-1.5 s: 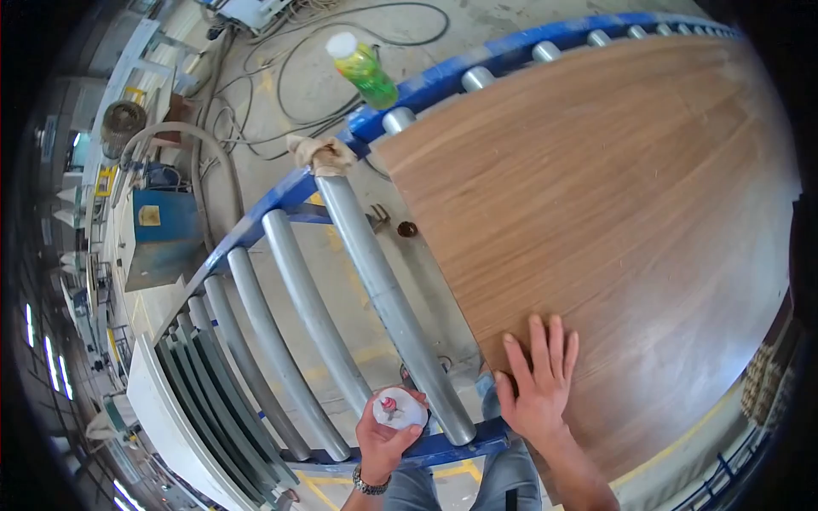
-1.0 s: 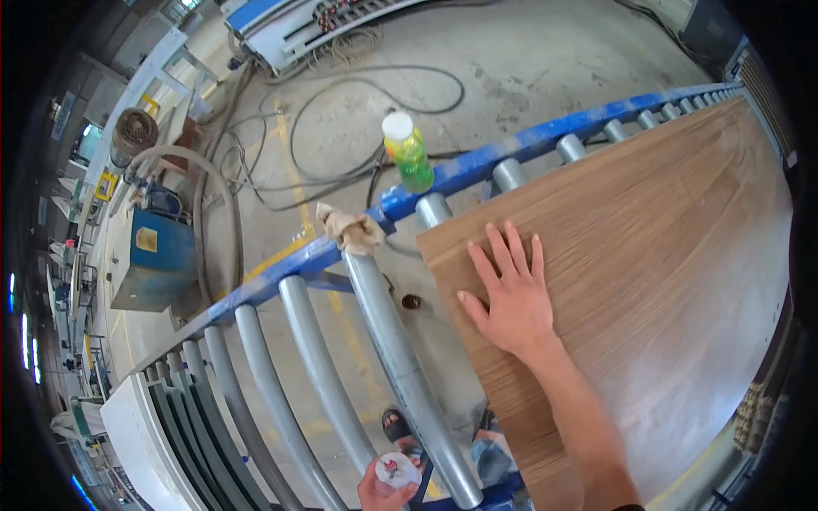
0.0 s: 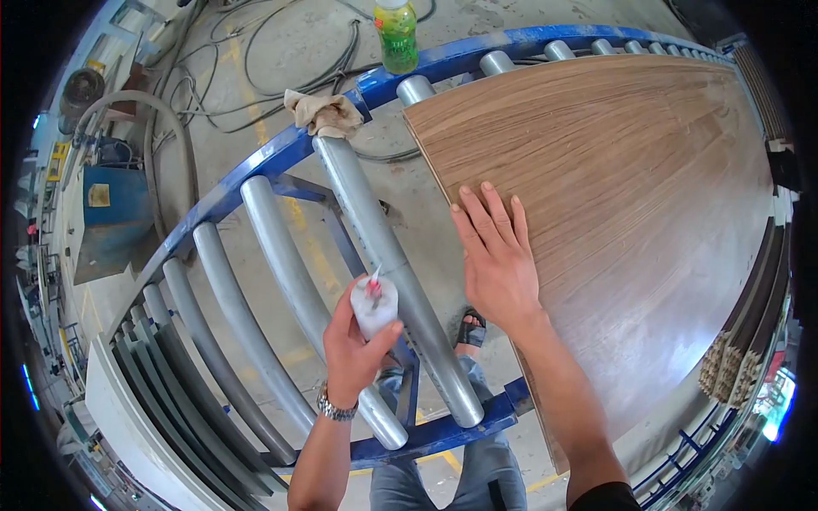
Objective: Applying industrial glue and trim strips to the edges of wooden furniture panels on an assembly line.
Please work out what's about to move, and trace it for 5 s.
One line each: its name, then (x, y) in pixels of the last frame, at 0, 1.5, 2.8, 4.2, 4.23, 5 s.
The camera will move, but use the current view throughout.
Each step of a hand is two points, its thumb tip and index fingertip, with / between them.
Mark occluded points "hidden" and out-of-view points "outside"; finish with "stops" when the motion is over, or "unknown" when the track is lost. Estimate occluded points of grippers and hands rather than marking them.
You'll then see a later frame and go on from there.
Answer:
white glue bottle with red nozzle: (376, 308) (420, 267) (459, 395) (457, 277) (456, 275) (449, 260)
left hand: (398, 327)/(369, 282) (442, 277)/(406, 241) (482, 397)/(436, 372) (482, 270)/(437, 266) (481, 268)/(436, 264) (471, 253)/(435, 247)
right hand: (474, 251)/(459, 208) (487, 249)/(475, 213) (495, 305)/(481, 265) (487, 173)/(482, 131) (487, 173)/(482, 131) unknown

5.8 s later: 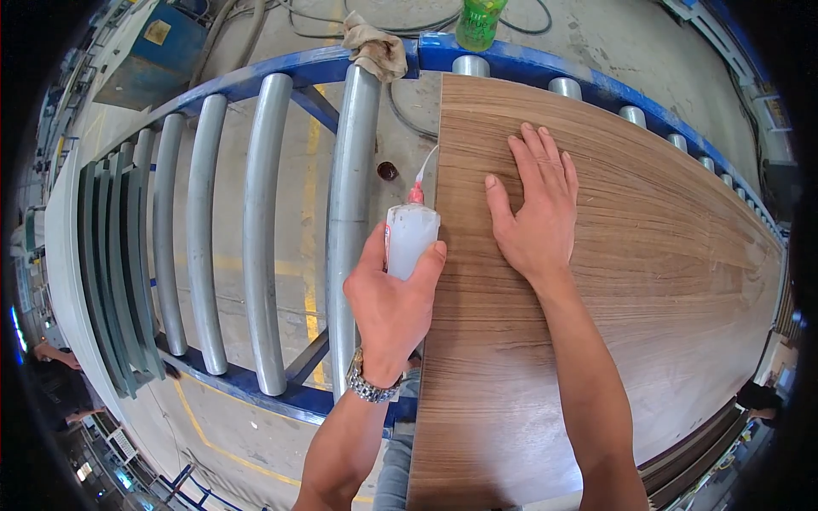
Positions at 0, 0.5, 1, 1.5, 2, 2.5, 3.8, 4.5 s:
white glue bottle with red nozzle: (412, 240) (413, 237) (412, 235) (398, 250) (407, 255) (418, 251) (430, 235) (428, 234)
left hand: (436, 246)/(408, 227) (437, 242)/(408, 224) (439, 238)/(408, 224) (404, 244)/(393, 227) (416, 248)/(410, 234) (448, 255)/(422, 237) (449, 225)/(436, 250) (449, 222)/(439, 249)

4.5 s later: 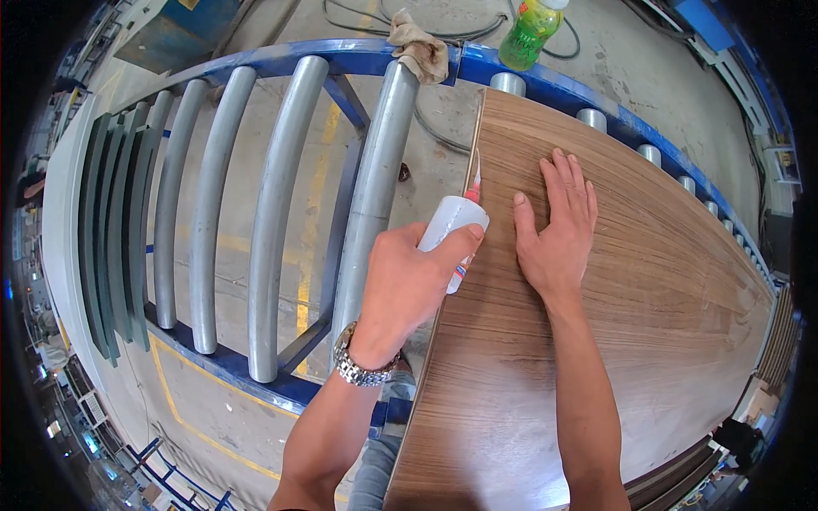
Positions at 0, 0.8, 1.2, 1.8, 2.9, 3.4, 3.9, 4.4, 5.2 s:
white glue bottle with red nozzle: (452, 240) (453, 239) (452, 239) (451, 242) (449, 251) (447, 258) (446, 263) (445, 270) (444, 278)
left hand: (476, 231)/(460, 256) (473, 231)/(460, 258) (472, 229)/(460, 258) (470, 234)/(458, 257) (467, 244)/(460, 261) (466, 249)/(454, 276) (464, 254)/(453, 280) (466, 261)/(454, 285) (463, 273)/(455, 283)

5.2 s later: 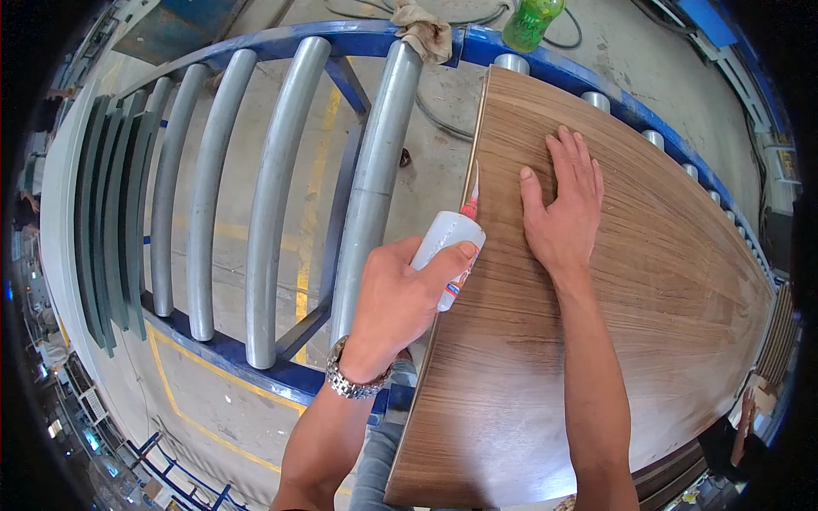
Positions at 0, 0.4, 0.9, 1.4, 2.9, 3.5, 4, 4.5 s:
white glue bottle with red nozzle: (449, 255) (446, 261) (445, 269) (441, 276) (483, 364) (494, 359) stops
left hand: (470, 248)/(460, 261) (467, 254)/(458, 267) (466, 259)/(457, 271) (462, 265)/(456, 273) (481, 371)/(478, 331) (456, 218)/(439, 184) (478, 228)/(440, 197) (479, 228)/(451, 202)

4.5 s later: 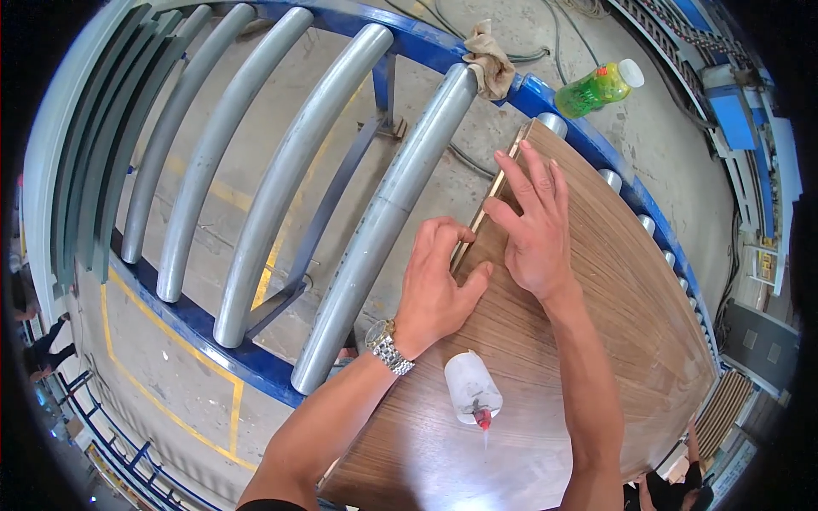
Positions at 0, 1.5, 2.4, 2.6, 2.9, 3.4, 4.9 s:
left hand: (483, 267)/(467, 236) (488, 266)/(471, 239) (491, 269)/(478, 246) (490, 271)/(478, 247) (492, 266)/(476, 241) (492, 268)/(478, 241) (499, 254)/(483, 236)
right hand: (514, 222)/(496, 207) (523, 228)/(500, 214) (524, 230)/(503, 219) (522, 232)/(504, 222) (513, 225)/(499, 216) (509, 225)/(513, 216) unknown

